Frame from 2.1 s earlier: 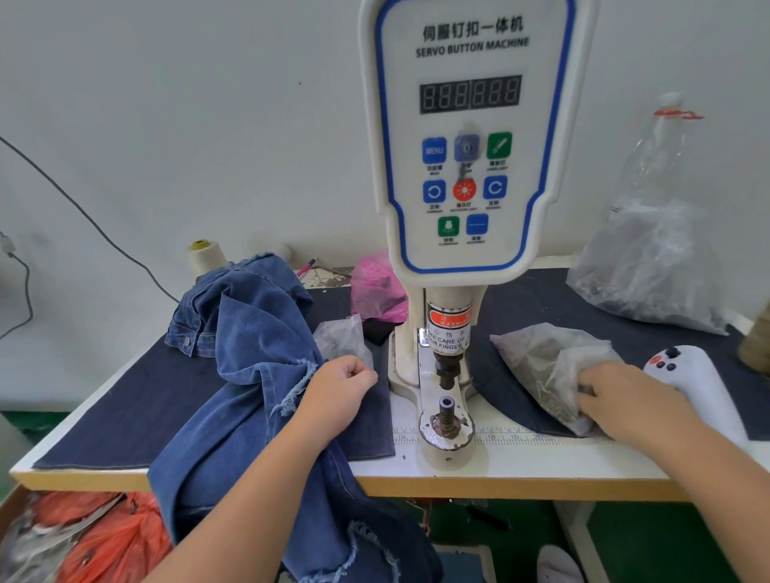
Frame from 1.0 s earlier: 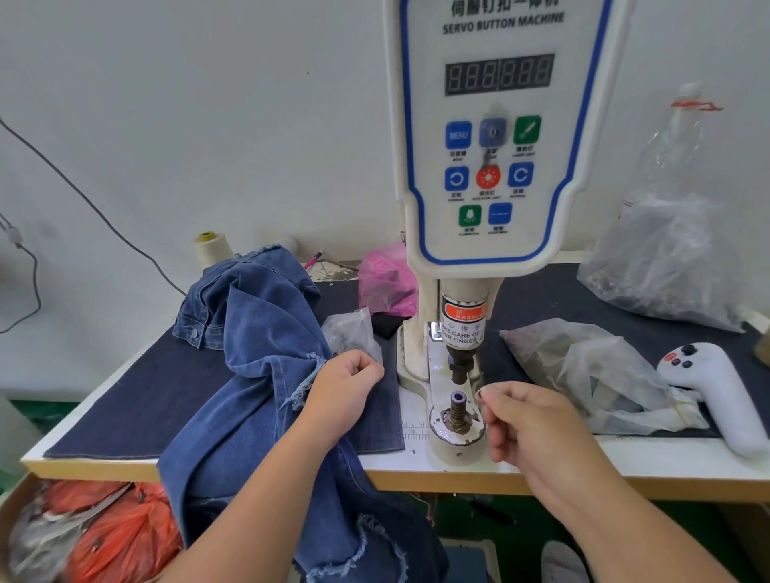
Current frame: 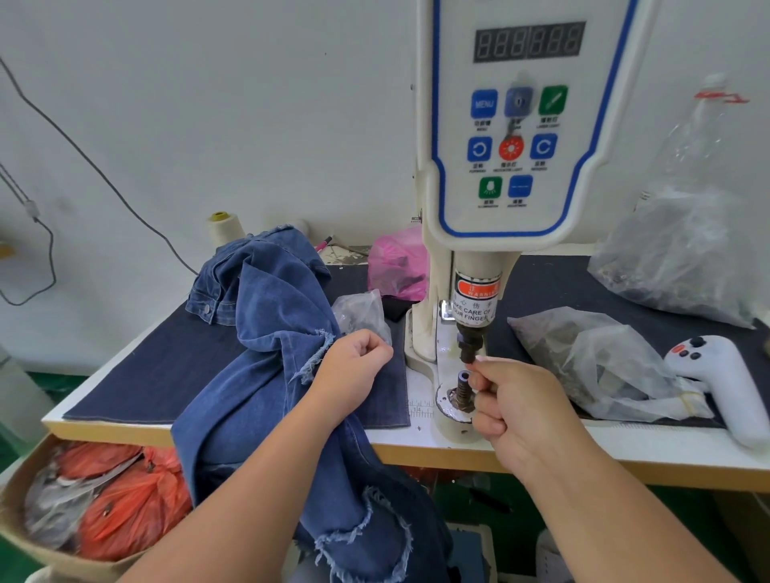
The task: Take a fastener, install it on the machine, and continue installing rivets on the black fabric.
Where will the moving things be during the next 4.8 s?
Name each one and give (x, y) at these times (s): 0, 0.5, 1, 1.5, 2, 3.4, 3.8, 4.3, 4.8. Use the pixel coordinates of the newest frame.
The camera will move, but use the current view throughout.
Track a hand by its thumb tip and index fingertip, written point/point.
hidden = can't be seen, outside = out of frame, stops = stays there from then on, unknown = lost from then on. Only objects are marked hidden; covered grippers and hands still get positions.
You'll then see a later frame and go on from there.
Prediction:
blue ripped jeans: (277, 373) (277, 373) (286, 394) (303, 370) (300, 379) (337, 363) (297, 365) (288, 332) (288, 332)
left hand: (387, 346)/(384, 361) (307, 387)/(294, 408) (338, 459)/(312, 490) (357, 456)/(352, 496) (312, 462)/(308, 485) (267, 281)/(273, 302) (415, 384)/(408, 392) (385, 283)/(391, 291) (414, 286)/(406, 282)
right hand: (466, 365)/(464, 373) (470, 371)/(461, 367) (479, 387)/(457, 364) (403, 491)/(408, 497) (395, 515)/(417, 492) (423, 490)/(419, 505) (417, 469)/(418, 490) (552, 358)/(552, 376) (540, 366)/(546, 380)

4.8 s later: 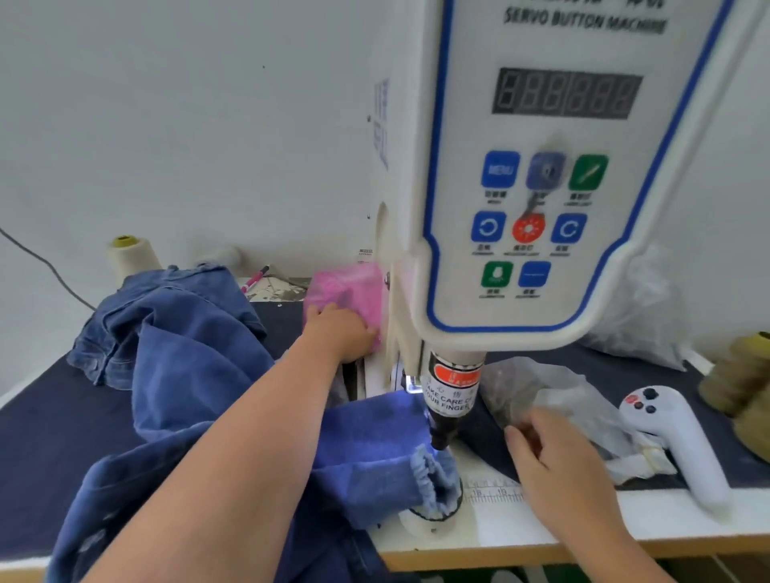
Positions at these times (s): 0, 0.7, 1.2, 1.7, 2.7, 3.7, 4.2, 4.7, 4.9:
black fabric piece: (346, 356) (346, 356) (346, 356) (346, 356) (346, 356) (326, 336) (457, 576) outside outside
pink plastic bag: (346, 296) (341, 298) (340, 293) (326, 299) (345, 299) (339, 321) stops
left hand: (366, 333)/(356, 326) (339, 335)/(330, 323) (306, 315)/(297, 294) (326, 335)/(319, 334) (301, 306)/(318, 280) (316, 325)/(324, 316) (465, 544)/(482, 525) outside/(500, 516) outside/(506, 531)
right hand: (507, 429)/(515, 447) (505, 429)/(512, 445) (507, 431)/(511, 446) (506, 431)/(513, 446) (506, 432)/(513, 445) (529, 445)/(522, 450) (451, 568)/(450, 566) (496, 549)/(491, 560) (498, 528)/(493, 539)

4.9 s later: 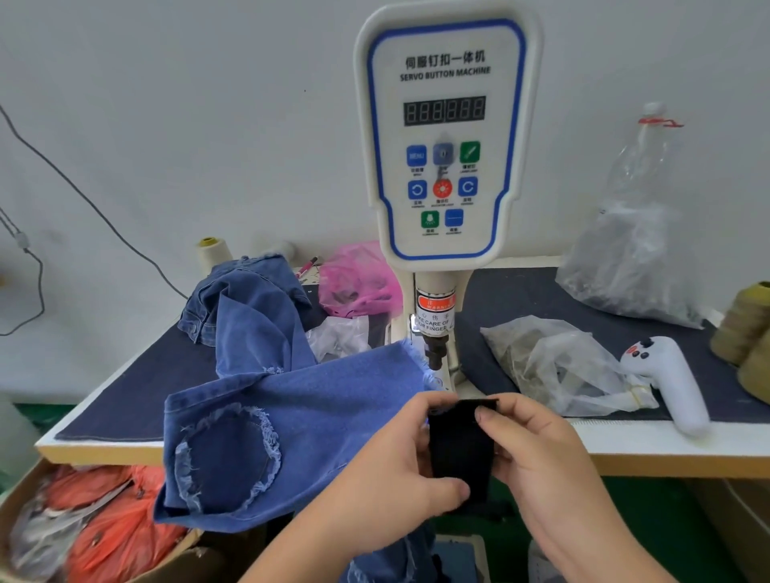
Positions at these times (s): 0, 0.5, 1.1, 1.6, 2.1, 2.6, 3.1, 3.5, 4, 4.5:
blue ripped jeans: (277, 397) (277, 397) (277, 397) (277, 397) (277, 397) (277, 397) (282, 372) (278, 369) (277, 377) (274, 377)
black fabric piece: (461, 447) (405, 410) (430, 466) (424, 423) (438, 409) (435, 418) (437, 419) (436, 439) (432, 444) (431, 449)
left hand: (468, 495)/(472, 412) (400, 381)/(400, 383) (422, 431)/(460, 392) (422, 369)/(440, 416) (418, 392)/(405, 397) (405, 382)/(389, 384) (415, 385)/(432, 367) (408, 403)/(413, 403) (412, 405)/(423, 401) (406, 409)/(412, 408)
right hand: (473, 417)/(462, 416) (443, 444)/(470, 431) (439, 435)/(417, 430) (443, 405)/(425, 407) (455, 395)/(444, 392) (592, 385)/(568, 390) (562, 381)/(543, 389) (562, 380)/(552, 389) (556, 384)/(546, 385) (565, 364)/(554, 363)

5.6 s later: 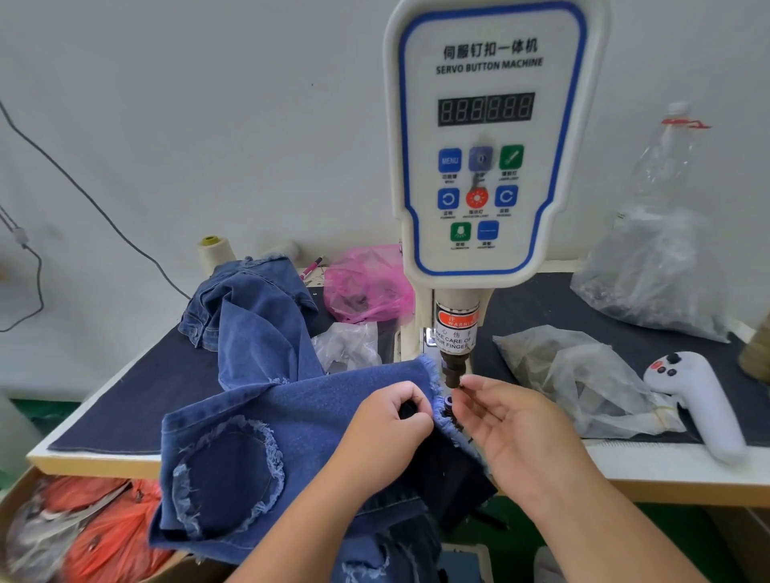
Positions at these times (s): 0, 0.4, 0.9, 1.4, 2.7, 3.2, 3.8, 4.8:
black fabric piece: (449, 478) (449, 480) (435, 461) stops
left hand: (418, 421)/(426, 426) (418, 422)/(428, 426) (401, 403)/(413, 406) (402, 408)/(412, 412) (405, 414)/(417, 415) stops
right hand: (472, 395)/(458, 384) (464, 389)/(453, 381) (488, 390)/(463, 374) (506, 396)/(468, 369) (521, 426)/(467, 371) (545, 423)/(478, 369) (544, 429)/(467, 375) (534, 434)/(464, 379)

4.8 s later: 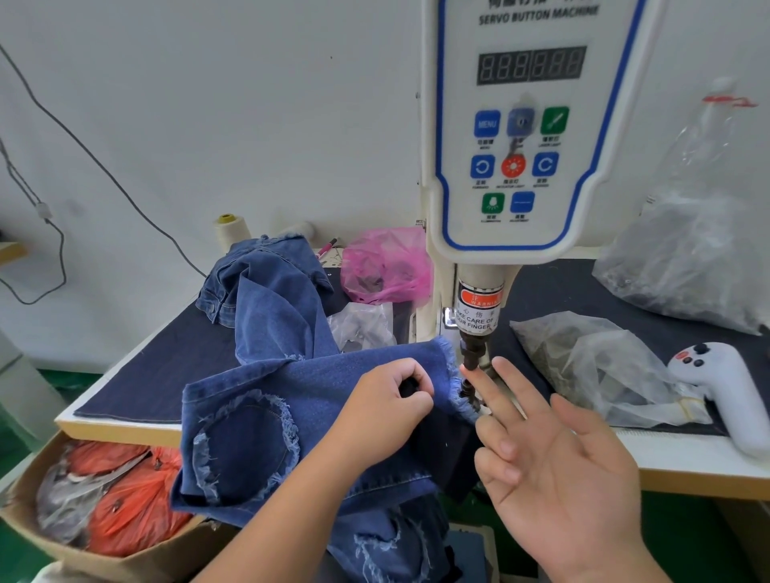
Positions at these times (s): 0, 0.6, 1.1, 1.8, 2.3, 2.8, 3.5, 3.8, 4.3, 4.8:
small metal fastener: hidden hidden hidden hidden hidden hidden hidden (480, 387) (472, 372) (471, 368)
right hand: (560, 416)/(485, 360) (562, 409)/(496, 354) (558, 406)/(504, 353) (559, 423)/(495, 349) (563, 402)/(498, 350) (567, 402)/(499, 357) (544, 404)/(490, 362) (506, 404)/(484, 383) (473, 388)/(461, 374) (478, 382)/(457, 367)

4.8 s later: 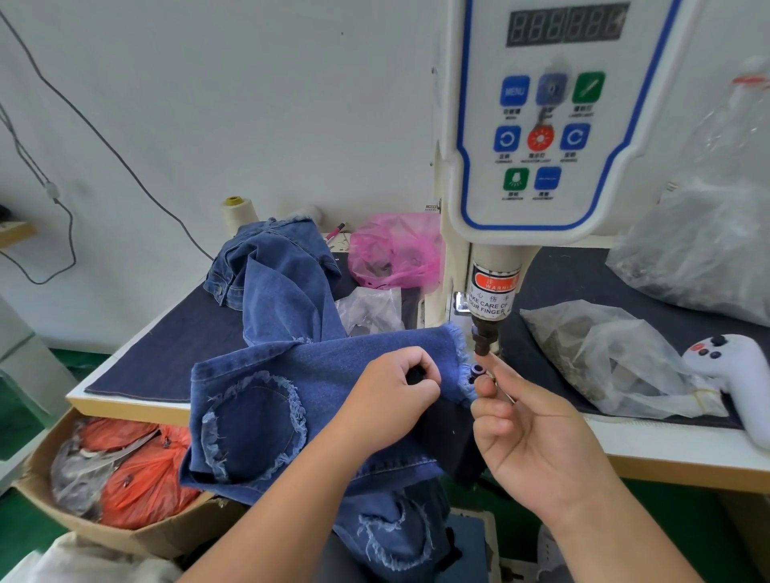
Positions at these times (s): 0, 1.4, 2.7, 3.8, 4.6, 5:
blue ripped jeans: (304, 364) (343, 395) (303, 357) (300, 364) stops
black fabric piece: (450, 433) (402, 301) (463, 423) (448, 421) (457, 421) (466, 441)
left hand: (425, 386)/(436, 388) (371, 285)/(381, 281) (460, 377)/(457, 373) (423, 373)/(428, 381) (400, 381)/(422, 378) (417, 379)/(445, 385)
right hand: (490, 367)/(467, 353) (595, 372)/(583, 365) (465, 424)/(479, 435) (476, 432)/(460, 428) (450, 434)/(437, 406) (443, 439)/(452, 426)

